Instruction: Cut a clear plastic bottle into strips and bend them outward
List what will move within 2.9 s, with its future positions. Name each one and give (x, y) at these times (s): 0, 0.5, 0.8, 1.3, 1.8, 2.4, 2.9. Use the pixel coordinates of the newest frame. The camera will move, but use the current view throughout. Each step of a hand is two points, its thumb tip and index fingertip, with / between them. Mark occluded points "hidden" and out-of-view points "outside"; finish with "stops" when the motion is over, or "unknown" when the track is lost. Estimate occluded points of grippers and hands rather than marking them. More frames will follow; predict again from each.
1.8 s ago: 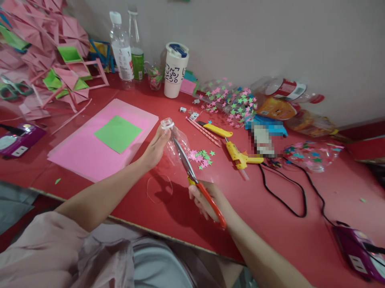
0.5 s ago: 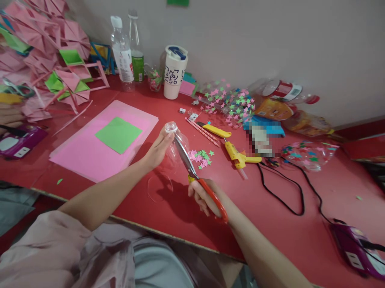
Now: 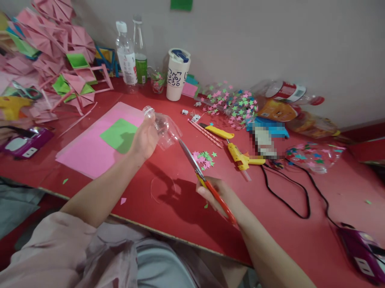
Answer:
clear plastic bottle top: (164, 129) (167, 132) (168, 132) (168, 133) (168, 134) stops
left hand: (155, 111)/(161, 118) (162, 118)/(165, 121) (163, 120)/(165, 121) (163, 121)/(164, 121) (165, 125)/(166, 125) (168, 129)/(169, 128) (167, 124)/(169, 128)

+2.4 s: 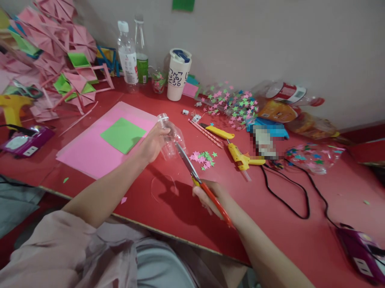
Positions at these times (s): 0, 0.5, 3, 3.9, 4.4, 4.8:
clear plastic bottle top: (171, 138) (170, 136) (177, 145) (180, 150) (175, 140) (166, 130)
left hand: (170, 128)/(171, 128) (168, 123)/(170, 127) (172, 128)/(179, 128) (176, 134)/(184, 132) (172, 124)/(175, 127) (155, 111)/(163, 114)

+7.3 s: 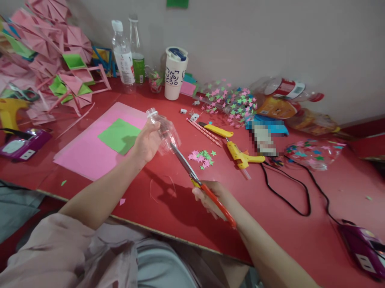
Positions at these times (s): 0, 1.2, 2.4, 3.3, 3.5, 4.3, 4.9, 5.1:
clear plastic bottle top: (165, 131) (170, 137) (173, 140) (174, 144) (175, 143) stops
left hand: (160, 122)/(164, 119) (168, 129)/(169, 124) (169, 125)/(173, 129) (170, 127)/(175, 129) (170, 127)/(175, 128) (173, 132)/(177, 131) stops
right hand: (188, 185)/(199, 197) (189, 183)/(199, 195) (188, 185)/(198, 196) (188, 185)/(198, 196) (186, 184)/(200, 195) (185, 184)/(199, 195) (185, 184)/(201, 194) (185, 181)/(193, 193)

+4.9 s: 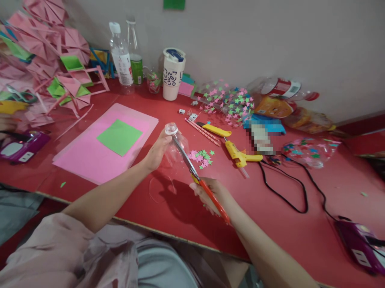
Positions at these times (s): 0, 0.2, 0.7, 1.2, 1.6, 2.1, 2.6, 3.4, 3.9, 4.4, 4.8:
clear plastic bottle top: (176, 148) (174, 146) (167, 133) (167, 119) (159, 120) (162, 119) (192, 138) (179, 139) (188, 121) (191, 127) (195, 129)
red and yellow scissors: (199, 179) (197, 180) (215, 165) (213, 150) (187, 127) (183, 123) stops
left hand: (171, 135)/(176, 131) (171, 133)/(174, 130) (155, 120)/(164, 118) (153, 123)/(154, 124) (153, 121)/(152, 122) (155, 123)/(153, 124) (183, 143)/(177, 140) (185, 159)/(182, 149) (190, 141)/(191, 136) (182, 144)/(184, 142) (181, 144)/(185, 145)
right hand: (183, 184)/(200, 193) (184, 181)/(192, 192) (199, 168)/(213, 178) (213, 157)/(216, 157) (186, 131)/(189, 126) (182, 132)/(183, 130) (188, 146)/(186, 147) (181, 155)/(184, 152) (193, 139)/(193, 139) (195, 146)/(192, 144) (199, 145)/(196, 140)

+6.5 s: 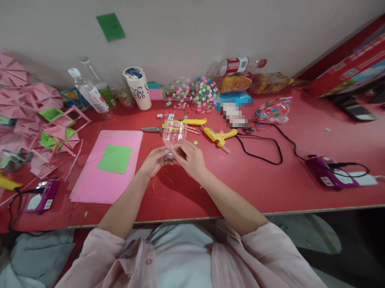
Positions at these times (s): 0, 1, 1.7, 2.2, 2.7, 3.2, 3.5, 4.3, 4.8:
right hand: (174, 150)/(172, 152) (174, 148)/(171, 148) (175, 147)/(174, 143) (176, 147)/(176, 144) (177, 145)/(176, 145) (174, 149)/(174, 149) (173, 149)/(172, 151) stops

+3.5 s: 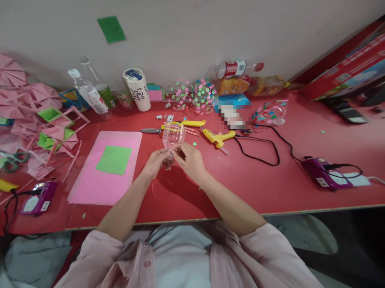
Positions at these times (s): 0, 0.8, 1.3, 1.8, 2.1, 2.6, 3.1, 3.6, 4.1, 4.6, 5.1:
right hand: (173, 150)/(172, 152) (173, 149)/(172, 153) (173, 150)/(173, 154) (175, 148)/(171, 147) (176, 148)/(172, 146) (176, 148)/(174, 145) (174, 149)/(174, 148) (172, 152)/(170, 156) (171, 152)/(169, 154) (175, 148)/(171, 147) (175, 149)/(173, 145)

